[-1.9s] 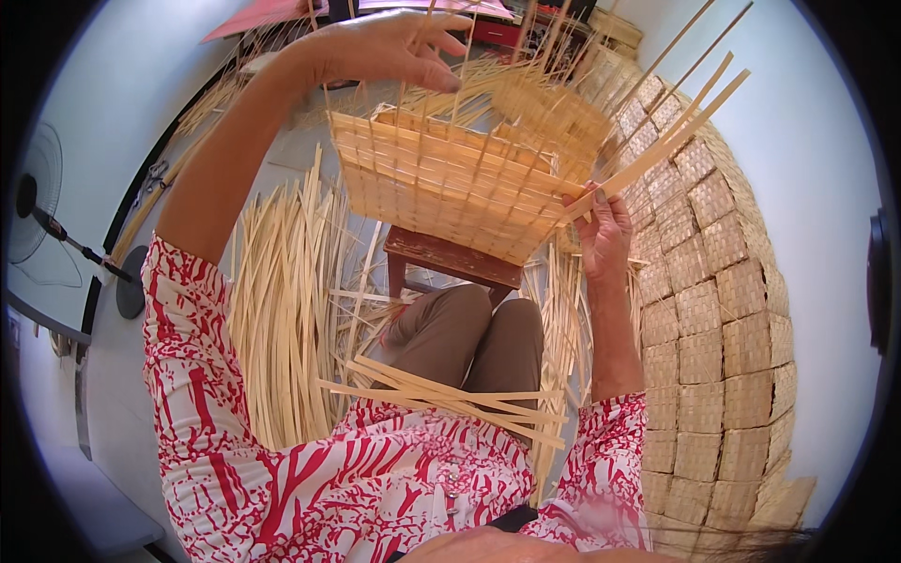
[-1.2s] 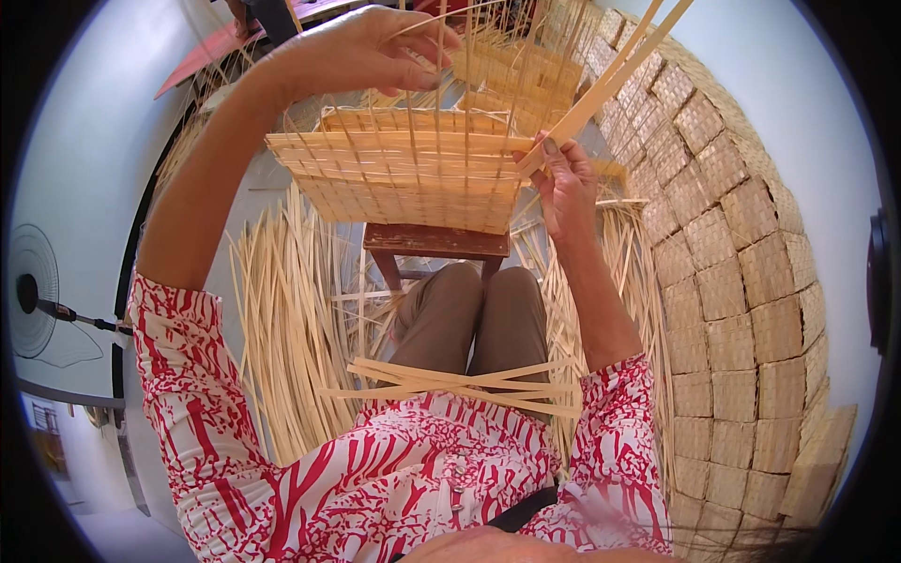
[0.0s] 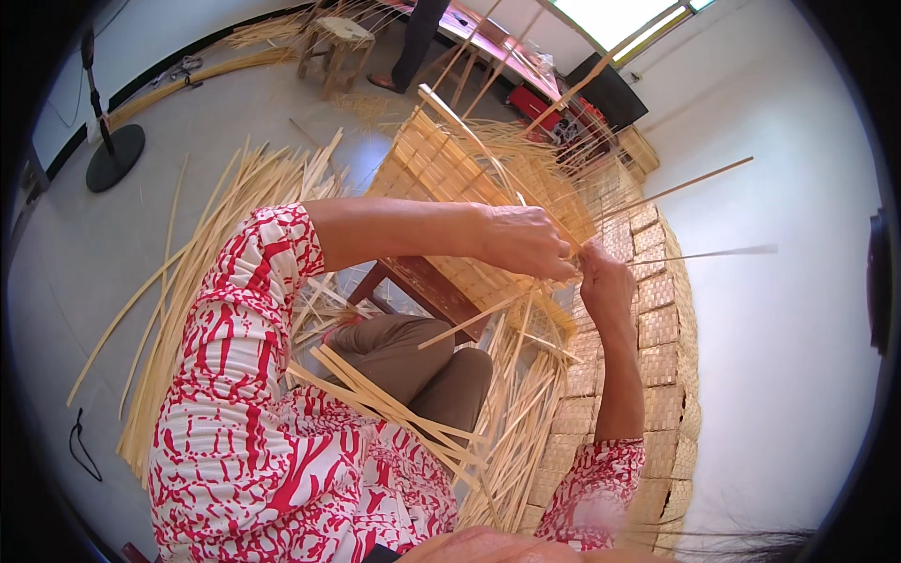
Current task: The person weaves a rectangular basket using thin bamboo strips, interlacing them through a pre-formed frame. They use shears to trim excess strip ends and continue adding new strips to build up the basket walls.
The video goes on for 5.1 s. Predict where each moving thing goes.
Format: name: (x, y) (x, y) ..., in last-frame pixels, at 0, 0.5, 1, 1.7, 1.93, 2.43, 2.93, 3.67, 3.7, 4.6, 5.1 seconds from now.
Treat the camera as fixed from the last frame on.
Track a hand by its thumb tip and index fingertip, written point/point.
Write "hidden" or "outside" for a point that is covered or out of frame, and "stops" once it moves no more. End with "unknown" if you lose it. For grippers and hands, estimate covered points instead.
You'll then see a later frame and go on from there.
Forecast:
partly woven bamboo basket: (472, 204) (469, 220) (500, 239) (495, 243) (491, 243) (486, 246) (479, 234) (476, 245) stops
left hand: (542, 268)/(561, 266) (558, 259)/(585, 236) (494, 143)/(506, 129) (471, 149)/(465, 153) (468, 155)/(462, 158) (465, 154)/(460, 153) (463, 161)/(471, 159) (430, 150)/(444, 134) (426, 152)/(442, 135) (437, 155)/(428, 162) (437, 149)/(432, 144)
right hand: (588, 256)/(586, 257) (585, 260)/(581, 264) (631, 311)/(645, 298) (600, 275)/(596, 270) (591, 281)/(586, 278) (591, 282)/(589, 275) (589, 289)/(585, 287) (606, 310)/(604, 305) (605, 309)/(603, 305) (611, 313)/(608, 307) (612, 318)/(610, 311)

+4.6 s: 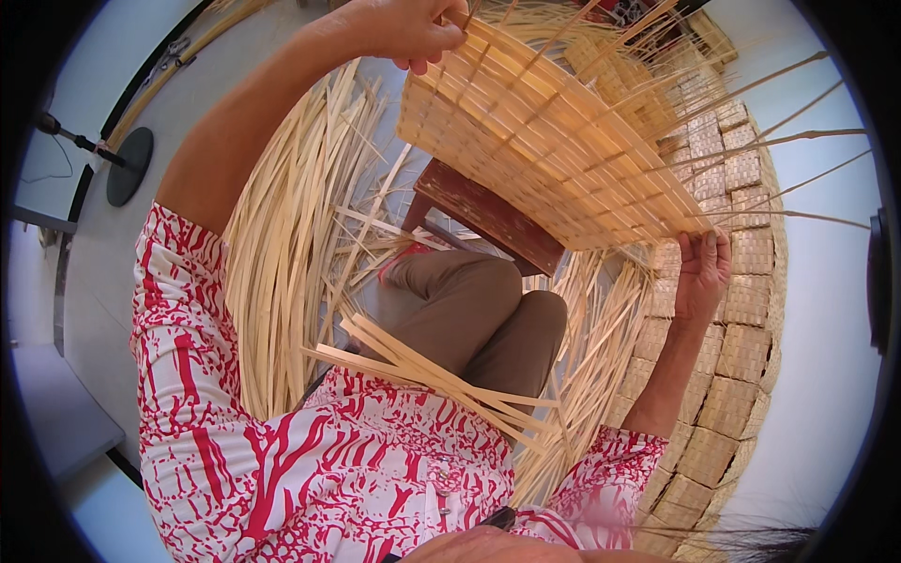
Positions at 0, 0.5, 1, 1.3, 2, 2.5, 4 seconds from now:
partly woven bamboo basket: (542, 144) (546, 142) (539, 138) (539, 140) (559, 147) (577, 165) (566, 175)
left hand: (458, 33)/(449, 44) (455, 25)/(449, 22) outside/(459, 13) outside/(457, 13) (552, 89)/(572, 69) (583, 93)/(587, 92) (603, 83)/(577, 79)
right hand: (712, 237)/(709, 228) (714, 244)/(712, 234) (715, 244)/(712, 235) (716, 246)/(713, 236) (714, 243)/(713, 233) (714, 244)/(713, 236) (709, 211)/(711, 197)

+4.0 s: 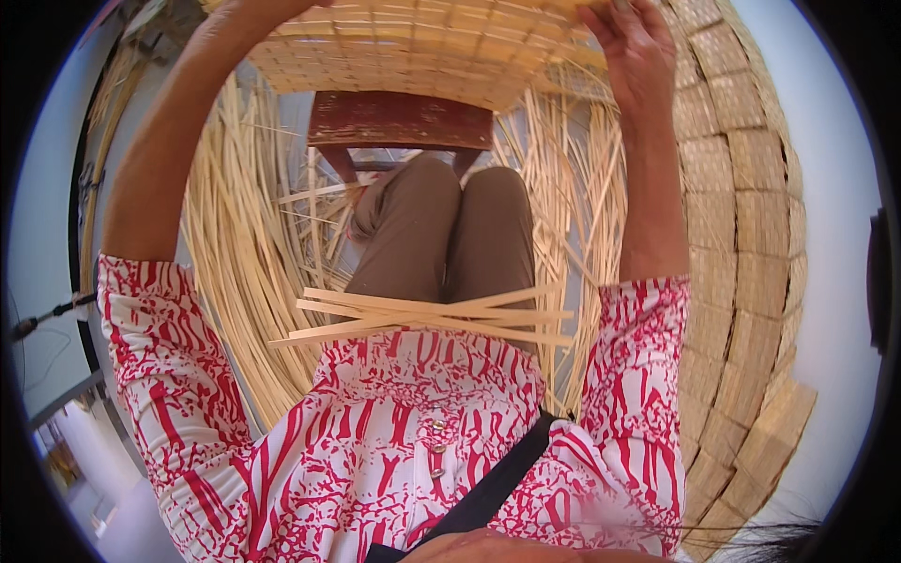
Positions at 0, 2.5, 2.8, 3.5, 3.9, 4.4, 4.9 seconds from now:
partly woven bamboo basket: (415, 42) hidden (370, 29) (380, 13) (373, 11) (373, 23) outside
shears with yellow and green handles: hidden (502, 299) (501, 302) (508, 318) (538, 326) (627, 260) (638, 236)
right hand: (622, 0)/outside (510, 324)/(508, 315) (504, 321)/(511, 307) (503, 335)/(508, 333) (537, 331)/(539, 329) (632, 280)/(635, 268) (633, 252)/(637, 228)

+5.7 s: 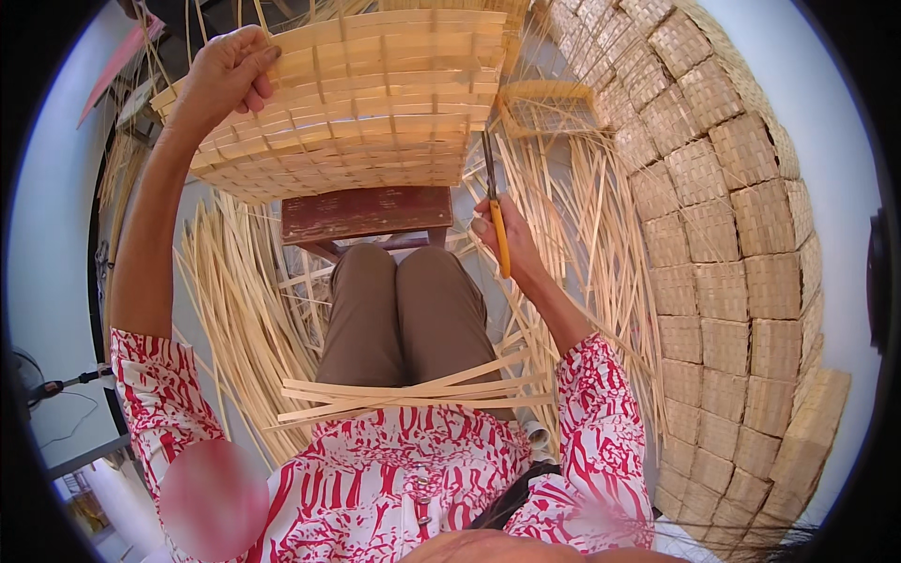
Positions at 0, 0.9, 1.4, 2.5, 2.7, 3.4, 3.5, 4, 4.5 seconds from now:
shears with yellow and green handles: (494, 204) (484, 191) (493, 195) (487, 173) stops
right hand: (468, 224)/(483, 212) (463, 201)/(469, 207) (464, 201)/(482, 210) (464, 184)/(468, 197) (464, 183)/(475, 201) (462, 185)/(475, 205) (459, 183)/(474, 201) (463, 176)/(474, 193) (464, 182)/(468, 197)

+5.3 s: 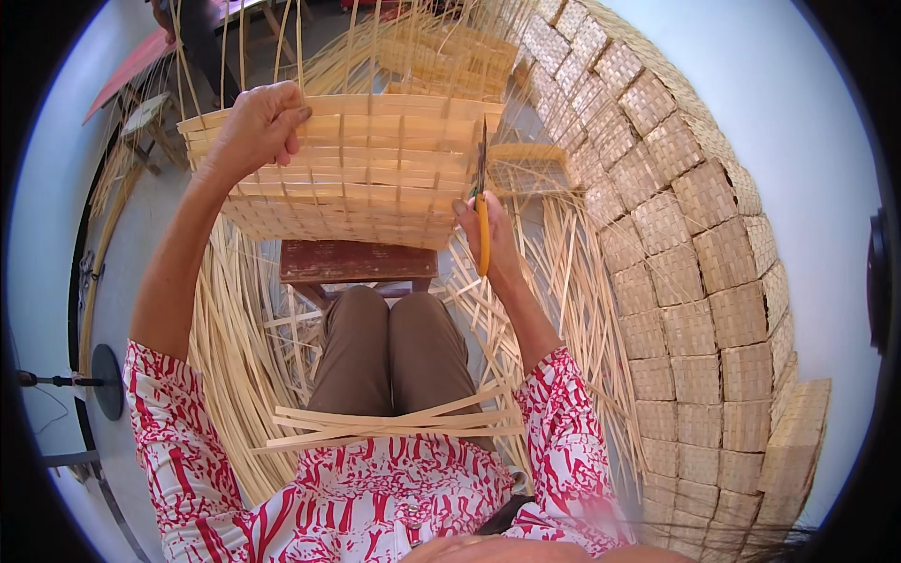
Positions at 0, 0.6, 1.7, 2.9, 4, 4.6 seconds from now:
partly woven bamboo basket: (352, 169) (347, 172) (342, 174) (327, 174) (332, 184) (310, 180)
shears with yellow and green handles: (481, 200) (481, 203) (484, 186) (556, 361) (497, 382) (500, 380)
left hand: (306, 109)/(294, 124) (305, 109)/(295, 124) (305, 111)/(294, 128) (306, 115)/(304, 117) (272, 115)/(275, 122) (262, 122)/(258, 109)
right hand: (456, 206)/(471, 218) (459, 213)/(463, 226) (458, 190)/(474, 206) (544, 360)/(555, 363) (504, 387)/(510, 386) (510, 354)/(507, 351)

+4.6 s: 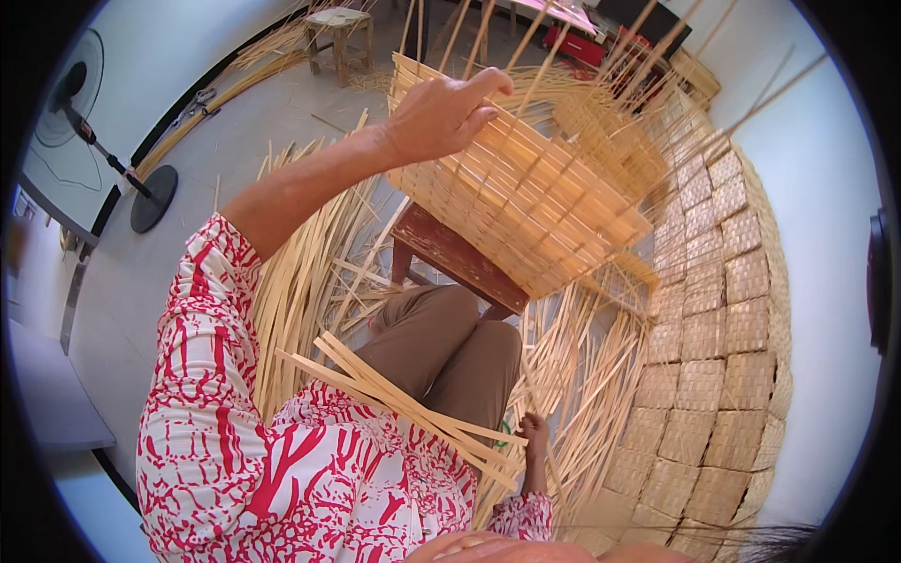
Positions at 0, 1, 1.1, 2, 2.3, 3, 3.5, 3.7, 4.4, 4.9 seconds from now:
partly woven bamboo basket: (514, 190) (502, 172) (501, 176) (508, 185) (539, 264) (522, 281) stops
small bundle of bamboo strips: (408, 408) (408, 408) (408, 408) (408, 408) (408, 408) (414, 374) (421, 362) (420, 362) (443, 361) (398, 392)
single flat bamboo strip: hidden hidden hidden hidden hidden hidden (408, 358) (404, 365) (409, 376) hidden
left hand: (492, 109)/(495, 96) (407, 67)/(410, 68) (405, 64)/(407, 68) (421, 86)/(419, 83) (396, 190)/(402, 183) (361, 357)/(390, 334) (361, 310)/(394, 289) (356, 308)/(390, 280) (323, 250)/(338, 233) (336, 274)/(351, 254)
right hand: (525, 417)/(524, 414) (668, 243)/(664, 237) (667, 241)/(663, 235) (681, 247)/(685, 234) (557, 338)/(551, 329) (443, 413)/(457, 398) (442, 401)/(439, 397) (434, 400)/(431, 395) (452, 385)/(442, 381) (414, 413)/(410, 400)

